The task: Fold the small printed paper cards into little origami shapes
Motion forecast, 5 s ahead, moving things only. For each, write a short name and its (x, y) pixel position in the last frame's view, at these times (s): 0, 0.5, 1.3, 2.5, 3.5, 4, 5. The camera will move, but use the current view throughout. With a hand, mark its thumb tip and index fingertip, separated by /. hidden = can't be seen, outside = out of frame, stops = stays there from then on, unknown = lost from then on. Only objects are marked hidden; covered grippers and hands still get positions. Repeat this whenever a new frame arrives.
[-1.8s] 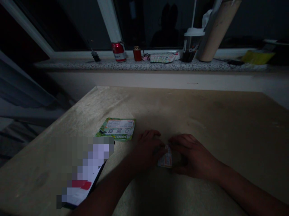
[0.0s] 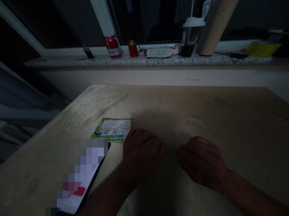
small folded printed paper card: (170, 146) (170, 143) (177, 160) (171, 155) (175, 155) (173, 156) (176, 155)
left hand: (164, 142)/(162, 146) (159, 142)/(162, 143) (171, 156)/(173, 160) (169, 149)/(171, 151) (174, 156)/(174, 156) (168, 148)/(167, 151) (173, 156)/(173, 154)
right hand: (179, 157)/(177, 157) (181, 153)/(177, 151) (181, 147)/(177, 149) (178, 150)/(174, 150) (180, 159)/(177, 157) (182, 154)/(181, 156) (183, 157)/(180, 156)

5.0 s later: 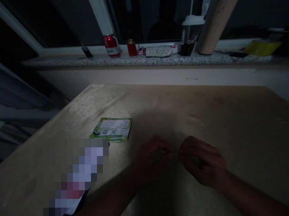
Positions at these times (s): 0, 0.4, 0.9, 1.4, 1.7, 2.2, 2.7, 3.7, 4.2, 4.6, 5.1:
small folded printed paper card: (175, 155) (173, 153) (174, 156) (176, 155) (178, 155) (180, 151) (178, 152) (173, 149) (170, 150) (167, 151) (166, 153)
left hand: (172, 156)/(172, 154) (165, 150)/(165, 150) (173, 158)/(174, 156) (173, 158)/(174, 157) (172, 157)/(173, 155) (171, 153)/(171, 152) (168, 149)/(165, 150) (163, 143)/(163, 143) (163, 141)/(162, 141) (161, 140)/(158, 140) (161, 139)/(158, 139)
right hand: (182, 157)/(179, 156) (184, 153)/(182, 151) (179, 158)/(177, 157) (180, 158)/(177, 157) (185, 156)/(183, 155) (192, 146)/(190, 146) (188, 154)/(186, 156) (187, 145)/(185, 146) (184, 144)/(182, 148) (177, 157)/(176, 147) (174, 167)/(171, 147)

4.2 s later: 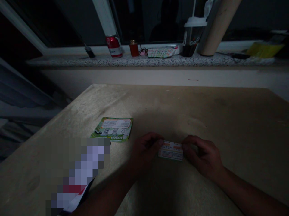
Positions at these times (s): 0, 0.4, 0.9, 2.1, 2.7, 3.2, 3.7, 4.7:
small folded printed paper card: (171, 151) (168, 151) (166, 153) (175, 154) (171, 165) (172, 163) (174, 157) (176, 155)
left hand: (164, 142)/(163, 141) (162, 140)/(159, 140) (162, 140)/(159, 140) (173, 165)/(176, 167) (172, 183)/(175, 182) (174, 180)/(179, 172) (173, 173)/(175, 175) (171, 165)/(173, 165)
right hand: (185, 145)/(183, 148) (178, 157)/(177, 147) (175, 168)/(172, 148) (180, 148)/(183, 158) (180, 176)/(179, 178) (184, 168)/(173, 158) (185, 163)/(179, 159) (185, 164)/(179, 158)

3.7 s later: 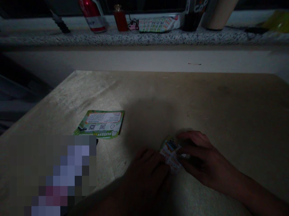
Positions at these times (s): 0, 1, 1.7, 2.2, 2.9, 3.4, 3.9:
left hand: (169, 173)/(172, 173) (168, 163)/(169, 163) (164, 158)/(164, 158) (165, 157)/(162, 159) (165, 157)/(162, 157) (165, 156)/(162, 158) (165, 157)/(163, 155)
right hand: (183, 159)/(177, 156) (183, 160)/(177, 155) (184, 160)/(178, 155) (183, 160)/(178, 155) (183, 160)/(177, 155) (183, 160)/(176, 155) (185, 162)/(171, 151)

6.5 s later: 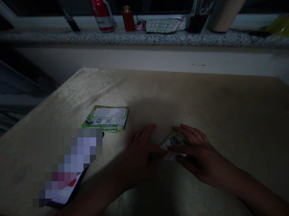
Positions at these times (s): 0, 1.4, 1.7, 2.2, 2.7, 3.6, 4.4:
small folded printed paper card: (173, 146) (175, 150) (175, 145) (176, 145) (180, 139) (183, 137) (181, 155)
left hand: (156, 157)/(167, 153) (168, 154)/(166, 134) (172, 152)/(167, 136) (178, 157)/(167, 136) (178, 154)/(165, 132) (176, 159)/(166, 134) (171, 154)/(175, 149)
right hand: (181, 157)/(168, 148) (182, 154)/(183, 130) (179, 153)/(182, 159) (181, 157)/(184, 163) (184, 151)/(183, 151) (186, 151)/(184, 148) (189, 154)/(185, 155)

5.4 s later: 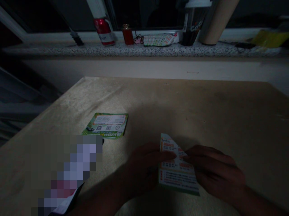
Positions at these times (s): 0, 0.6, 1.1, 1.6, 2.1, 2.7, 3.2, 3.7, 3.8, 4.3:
small folded printed paper card: (176, 168) (171, 158) (171, 154) (169, 148) (171, 146) stops
left hand: (166, 168)/(179, 156) (158, 161)/(168, 154) (161, 163)/(169, 157) (161, 157)/(166, 155) (164, 151)/(160, 149) (166, 151)/(159, 150) (165, 150)/(158, 150) (166, 149)/(163, 138) (165, 149)/(163, 139) (164, 150)/(162, 141)
right hand: (191, 163)/(184, 161) (183, 159)/(174, 154) (184, 163)/(175, 157) (182, 159)/(180, 159) (180, 151)/(180, 154) (178, 151)/(183, 157) (172, 150)/(181, 154) (173, 150)/(182, 155) (173, 150)/(182, 155) (177, 150)/(184, 152)

